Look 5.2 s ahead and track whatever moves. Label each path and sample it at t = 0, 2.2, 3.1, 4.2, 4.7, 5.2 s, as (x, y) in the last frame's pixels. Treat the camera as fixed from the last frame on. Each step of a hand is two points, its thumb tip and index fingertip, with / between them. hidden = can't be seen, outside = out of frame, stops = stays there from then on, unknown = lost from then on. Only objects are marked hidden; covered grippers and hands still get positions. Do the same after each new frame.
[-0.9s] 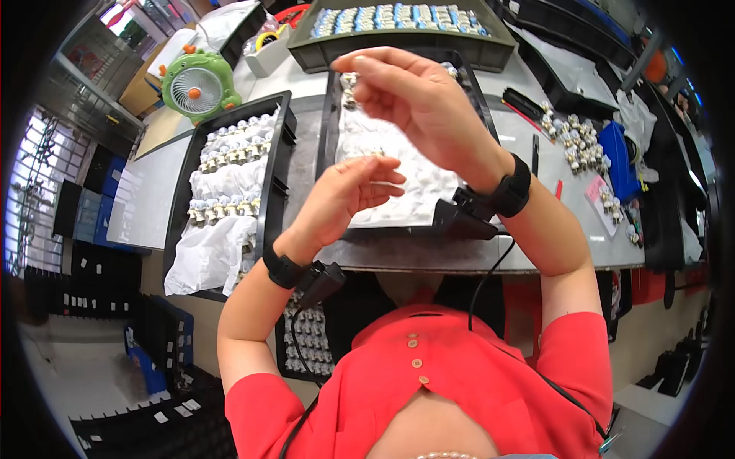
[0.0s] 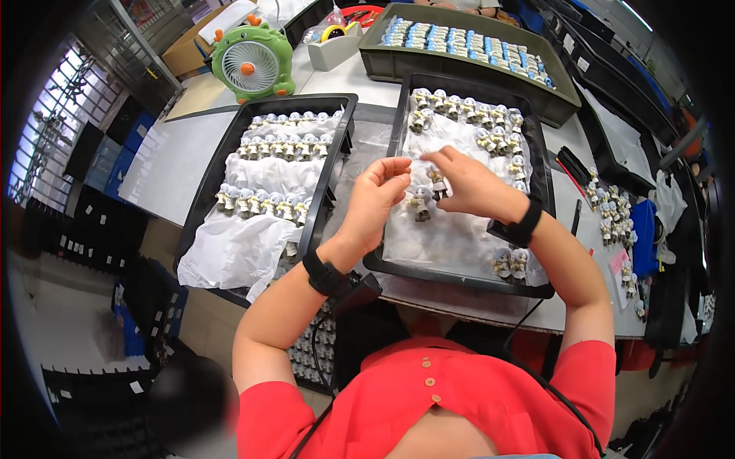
small blue-haired figurine: (436, 181) (442, 197) stops
small blue-haired figurine: (519, 188) hidden (418, 173) (419, 174) (420, 178) (418, 183)
left hand: (406, 173)/(409, 163) (438, 206)/(442, 189) (429, 197)/(410, 151) (411, 182)/(404, 147) (395, 169)/(412, 157) (408, 185)/(419, 164)
right hand: (443, 203)/(425, 159) (517, 191)/(517, 172) (419, 204)/(416, 148) (417, 205)/(421, 148) (415, 211)/(420, 152) (411, 215)/(418, 141)

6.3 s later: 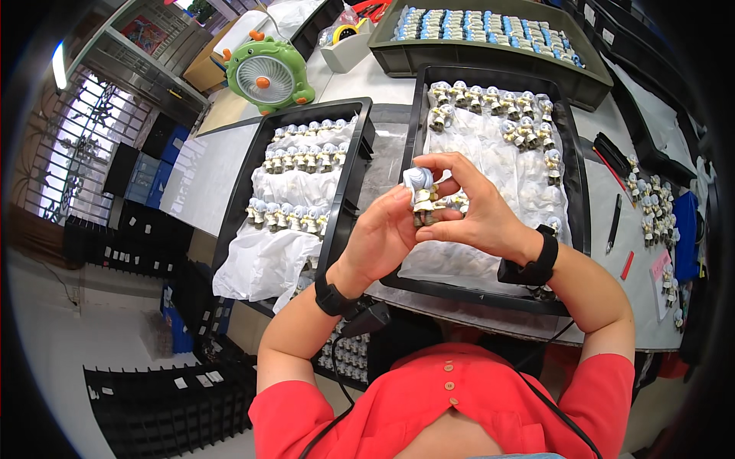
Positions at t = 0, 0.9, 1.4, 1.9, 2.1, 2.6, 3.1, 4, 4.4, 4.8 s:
small blue-haired figurine: (421, 195) (453, 195) (484, 204) hidden hidden hidden hidden hidden hidden hidden
bunch of blue-haired figurines: hidden (439, 219) (439, 219) (426, 225) (429, 226) (426, 229) (354, 281) (204, 376) (212, 385) (190, 349)
white tissue paper sheet: (265, 263) (265, 263) (265, 263) (265, 263) (265, 263) (265, 263) (265, 263) (270, 263) (277, 260) (275, 223)
left hand: (403, 185)/(438, 172) (425, 192)/(433, 170) (440, 208)/(438, 172) (439, 197)/(436, 161) (438, 197)/(437, 163) (440, 196)/(445, 168) (443, 189)/(448, 167) (233, 256)/(232, 235) (244, 260)/(242, 239) (244, 166)/(249, 154)
right hand: (426, 238)/(417, 162) (461, 203)/(438, 167) (488, 221)/(461, 176) (448, 232)/(440, 169) (469, 234)/(448, 175) (475, 233)/(446, 174) (463, 225)/(456, 197) (288, 308)/(285, 287) (270, 355)/(276, 344) (229, 296)/(247, 316)

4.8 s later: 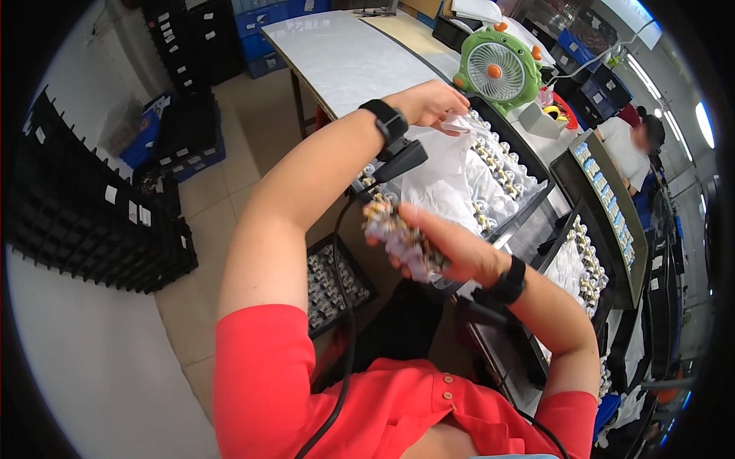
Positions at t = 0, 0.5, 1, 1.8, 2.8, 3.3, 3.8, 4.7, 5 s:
bunch of blue-haired figurines: (402, 240) (384, 190) (391, 164) hidden hidden hidden hidden hidden hidden
white tissue paper sheet: (439, 174) (440, 155) (451, 137) (448, 139) (403, 176) (411, 205) (413, 199) (417, 199) (418, 206)
left hand: (468, 113)/(469, 107) (449, 105)/(460, 95) (480, 114)/(497, 106) (463, 100)/(472, 87) (370, 118)/(363, 120) (371, 142)/(368, 145) (409, 133)/(404, 147) (361, 212)/(382, 157) (357, 207)/(364, 162)
right hand: (402, 201)/(372, 231) (385, 156)/(373, 181) (399, 125)/(386, 139) (378, 160)/(393, 136) (464, 241)/(464, 226) (453, 244)/(449, 235) (437, 270)/(432, 255) (414, 271)/(404, 254) (429, 265)/(421, 260)

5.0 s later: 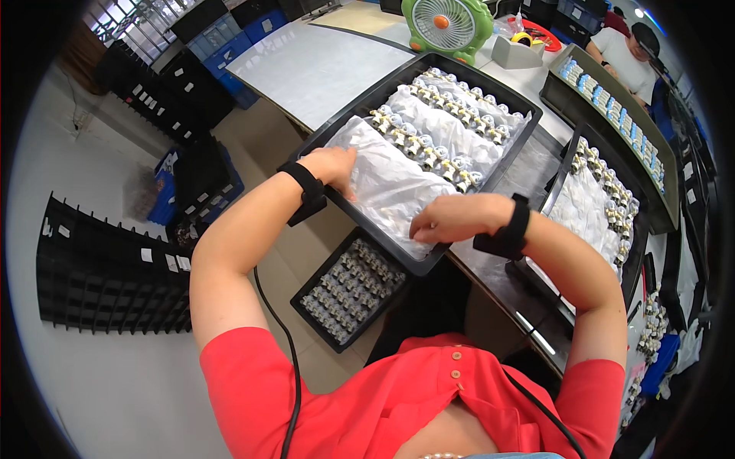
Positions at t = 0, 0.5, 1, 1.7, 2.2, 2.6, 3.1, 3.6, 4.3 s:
white tissue paper sheet: (388, 186) (396, 188) (411, 184) stops
small blue-haired figurine: hidden hidden (614, 303) (614, 303) (594, 290) (601, 259) (574, 205) (575, 211) (581, 213)
left hand: (349, 201)/(347, 157) (366, 207)/(354, 183) (410, 190)/(400, 165) (576, 298)/(582, 282) (572, 284)/(573, 274) (583, 249)/(589, 224) (577, 219)/(576, 187) (578, 203)/(581, 192) (571, 198)/(573, 193)
right hand: (417, 240)/(415, 236) (483, 250)/(473, 233) (586, 415)/(592, 415) (637, 320)/(638, 308) (593, 302)/(600, 281) (598, 280)/(608, 230) (567, 230)/(596, 183) (564, 235)/(602, 182) (566, 235)/(603, 185)

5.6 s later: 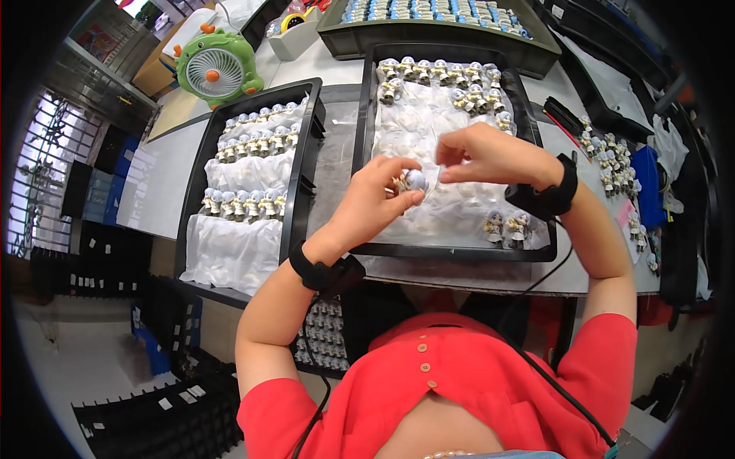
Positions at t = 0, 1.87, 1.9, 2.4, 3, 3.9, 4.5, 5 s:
small blue-haired figurine: (407, 182) (396, 207) stops
small blue-haired figurine: (494, 227) (387, 145) (387, 145) (391, 142) (390, 149) (391, 152) (386, 148) (390, 154)
left hand: (419, 193)/(418, 168) (376, 152)/(378, 120) (376, 151)/(378, 119) (366, 149)/(376, 129) (369, 143)/(402, 134) (369, 144)/(403, 133) (369, 141)/(391, 118) (374, 146)/(393, 129)
right hand: (445, 182)/(445, 162) (399, 190)/(390, 106) (399, 189)/(391, 106) (402, 180)/(398, 102) (400, 189)/(392, 106) (399, 196)/(396, 106) (402, 184)/(401, 111) (400, 190)/(396, 109)

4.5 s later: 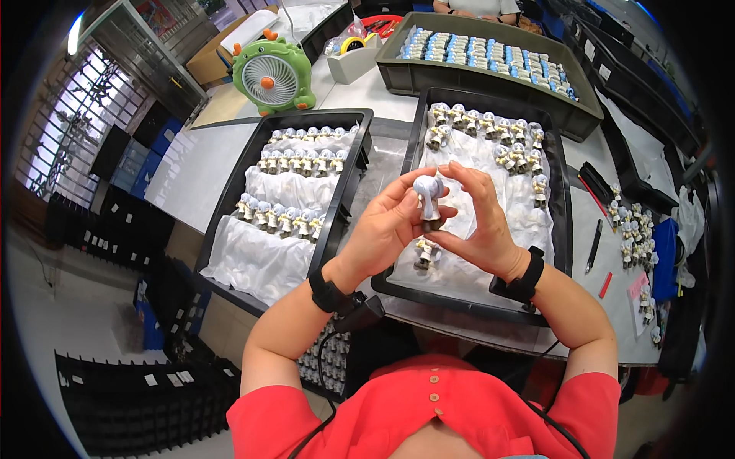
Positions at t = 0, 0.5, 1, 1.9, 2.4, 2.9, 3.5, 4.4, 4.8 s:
small blue-haired figurine: (428, 202) (431, 207) (431, 205) (456, 257) stops
small blue-haired figurine: hidden hidden hidden (534, 290) (530, 273) (440, 208) (438, 286) (435, 202) (433, 198)
left hand: (413, 190)/(436, 169) (416, 194)/(435, 179) (412, 189)/(429, 176) (432, 249)/(451, 214) (441, 256)/(460, 223) (441, 215)/(439, 176) (423, 207)/(425, 186) (429, 204)/(434, 181) (412, 191)/(429, 181)
right hand: (435, 234)/(448, 167) (432, 239)/(443, 165) (440, 233)/(436, 171) (509, 271)/(504, 233) (533, 277)/(517, 250) (442, 231)/(423, 161) (442, 269)/(441, 246) (457, 195)/(448, 171) (449, 209)/(442, 180)

